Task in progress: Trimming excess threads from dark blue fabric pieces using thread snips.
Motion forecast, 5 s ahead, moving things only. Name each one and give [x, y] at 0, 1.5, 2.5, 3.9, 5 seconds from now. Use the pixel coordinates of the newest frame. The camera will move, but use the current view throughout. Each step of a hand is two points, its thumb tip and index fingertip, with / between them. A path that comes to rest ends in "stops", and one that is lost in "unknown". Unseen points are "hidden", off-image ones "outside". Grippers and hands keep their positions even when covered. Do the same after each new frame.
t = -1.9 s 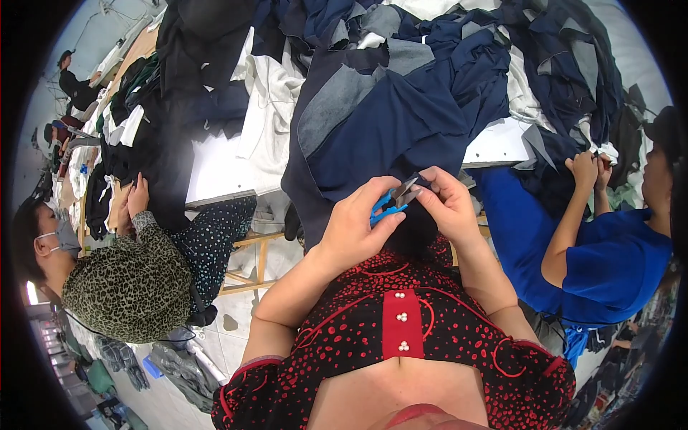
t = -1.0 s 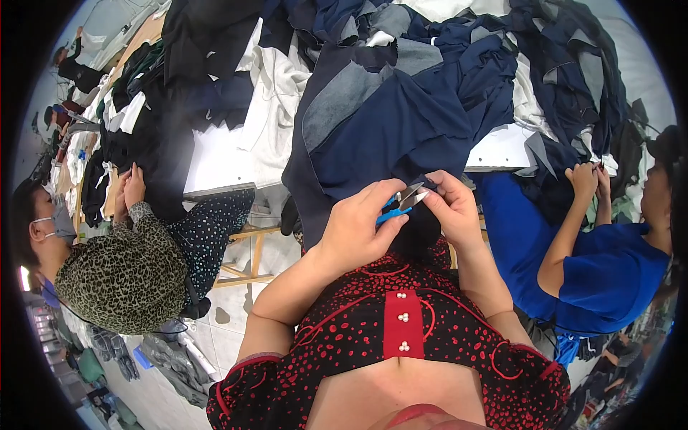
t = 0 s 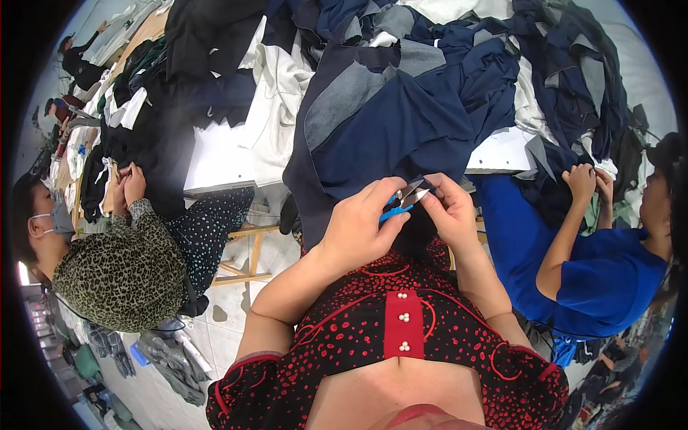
left hand: [403, 215]/[402, 187] [403, 214]/[401, 187] [397, 214]/[398, 184] [404, 204]/[401, 187] [410, 206]/[412, 196]
right hand: [421, 194]/[416, 187] [419, 192]/[415, 187] [423, 187]/[418, 180] [427, 183]/[420, 153] [441, 184]/[411, 160]

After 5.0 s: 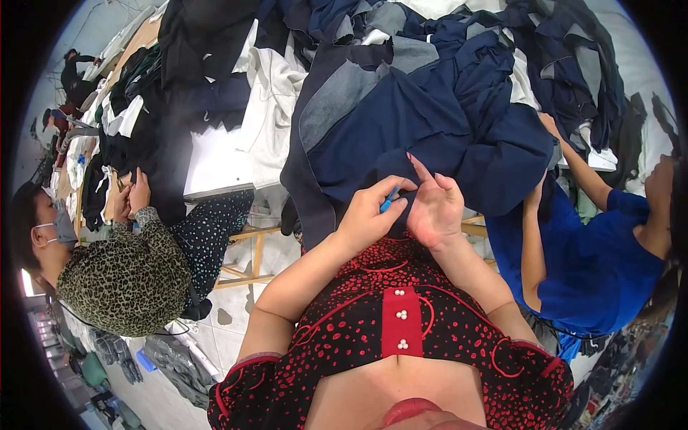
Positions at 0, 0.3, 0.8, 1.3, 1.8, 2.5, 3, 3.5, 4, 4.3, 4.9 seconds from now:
blue thread snips: [389, 199] [407, 220] [394, 202] [357, 190] [393, 202] [400, 186] [376, 190] [360, 201] [341, 182] [344, 190] [328, 161]
dark blue fabric piece with gray facing: [374, 132] [374, 131] [384, 131] [387, 130] [361, 130] [348, 148] [375, 129] [382, 135] [382, 135] [380, 131] [376, 130]
left hand: [407, 203]/[409, 193] [419, 227]/[421, 213] [399, 205]/[393, 197] [377, 182]/[378, 182] [403, 203]/[401, 195] [411, 195]/[408, 187] [395, 194]/[394, 190] [380, 210]/[374, 201] [369, 185]/[367, 180] [372, 195]/[370, 192] [348, 173]/[336, 142]
right hand: [437, 179]/[407, 156] [424, 184]/[409, 155] [401, 186]/[394, 160] [416, 183]/[403, 159] [406, 178]/[398, 156] [417, 169]/[406, 147] [415, 170]/[402, 149] [404, 184]/[388, 171] [404, 200]/[407, 189] [400, 206]/[401, 209] [408, 177]/[404, 182]

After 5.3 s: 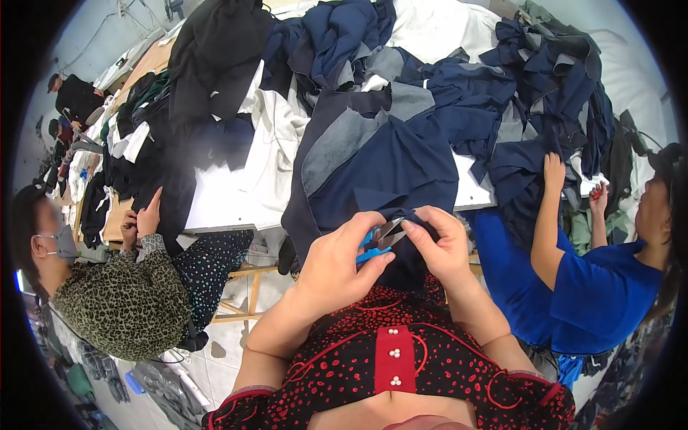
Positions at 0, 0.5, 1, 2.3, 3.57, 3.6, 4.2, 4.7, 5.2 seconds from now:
blue thread snips: [376, 244] [379, 244] [382, 242] [373, 236] [369, 226] [368, 228] [391, 260] [391, 257] [394, 252]
left hand: [389, 256]/[381, 224] [392, 256]/[385, 225] [395, 254]/[387, 225] [395, 242]/[389, 237] [377, 237]/[373, 213] [373, 238]/[369, 212] [397, 272]/[396, 245] [400, 268]/[400, 242] [395, 263]/[403, 241]
right hand: [406, 226]/[407, 221] [406, 228]/[407, 221] [407, 231]/[407, 222] [405, 238]/[405, 235] [415, 241]/[409, 241] [416, 240]/[409, 240] [415, 243]/[409, 242] [416, 242]/[411, 240] [417, 245]/[415, 241]

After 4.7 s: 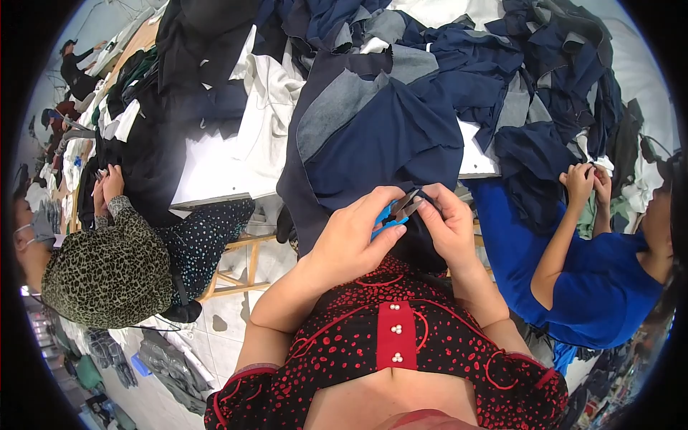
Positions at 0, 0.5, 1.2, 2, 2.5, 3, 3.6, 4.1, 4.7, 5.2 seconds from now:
blue thread snips: [391, 216] [395, 211] [388, 213] [376, 211] [371, 203] [379, 217] [368, 195] [387, 220] [384, 220] [380, 215]
left hand: [402, 228]/[401, 199] [396, 223]/[405, 200] [396, 220]/[400, 198] [400, 216]/[395, 211] [384, 203]/[379, 200] [402, 218]/[396, 219] [386, 201]/[374, 193] [398, 235]/[391, 204] [396, 230]/[393, 204] [393, 224]/[388, 203]
right hand: [419, 202]/[414, 200] [420, 205]/[418, 201] [418, 204]/[415, 201] [412, 213]/[409, 212] [410, 218]/[409, 218] [410, 214]/[409, 214] [403, 224]/[401, 226] [414, 203]/[408, 204] [412, 208]/[409, 205] [408, 208]/[407, 205]

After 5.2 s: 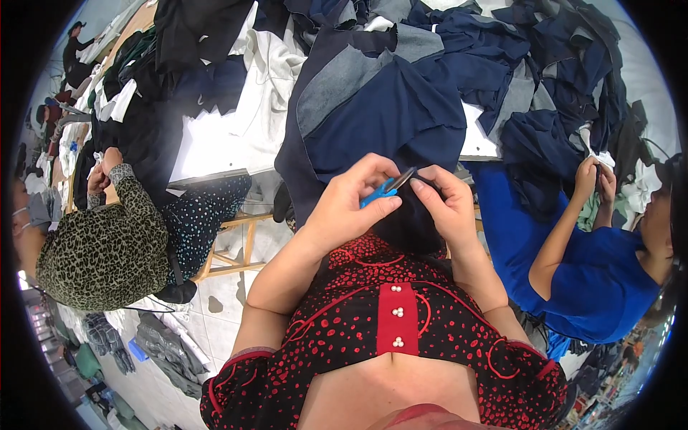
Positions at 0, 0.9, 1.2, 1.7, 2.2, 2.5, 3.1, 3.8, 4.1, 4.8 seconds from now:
blue thread snips: [385, 191] [369, 177] [375, 184] [370, 178] [362, 166] [365, 173] [359, 165] [394, 188] [396, 184] [390, 185]
left hand: [398, 201]/[393, 179] [391, 185]/[387, 178] [400, 188]/[394, 182] [394, 183]/[388, 187] [388, 175]/[385, 178] [392, 180]/[389, 183] [371, 179]/[367, 146] [403, 200]/[401, 172] [404, 198]/[399, 172] [401, 194]/[396, 173]
right hand: [413, 185]/[412, 182] [411, 186]/[409, 183] [412, 184]/[412, 179] [411, 183]/[410, 183] [403, 191]/[402, 185] [402, 191]/[401, 189] [418, 170]/[413, 166] [421, 175]/[423, 169] stops

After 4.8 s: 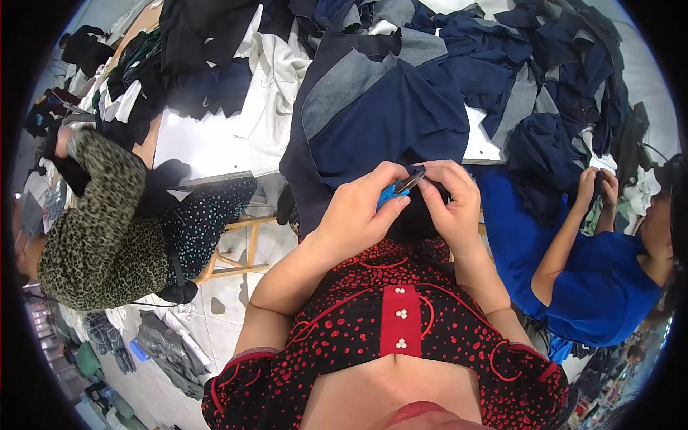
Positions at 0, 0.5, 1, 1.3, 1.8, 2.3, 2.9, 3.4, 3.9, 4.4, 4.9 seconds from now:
blue thread snips: [396, 191] [380, 185] [386, 195] [378, 172] [394, 195] [393, 187] [404, 190] [411, 196] [410, 194] [408, 190] [407, 177]
left hand: [407, 200]/[402, 179] [400, 202]/[394, 168] [407, 195]/[400, 189] [389, 178]/[382, 159] [409, 208]/[409, 179] [409, 201]/[400, 171] [414, 200]/[411, 176] [423, 209]/[419, 181] [420, 204]/[418, 180] [418, 195]/[418, 174] [410, 190]/[410, 173]
right hand: [423, 182]/[424, 176] [422, 189]/[424, 182] [418, 193]/[418, 186] [420, 192]/[419, 190] [425, 178]/[427, 173] [425, 173]/[426, 167] [429, 177]/[429, 169] [434, 182]/[435, 175] [435, 181]/[435, 174] [434, 179]/[434, 172] [428, 172]/[428, 164]

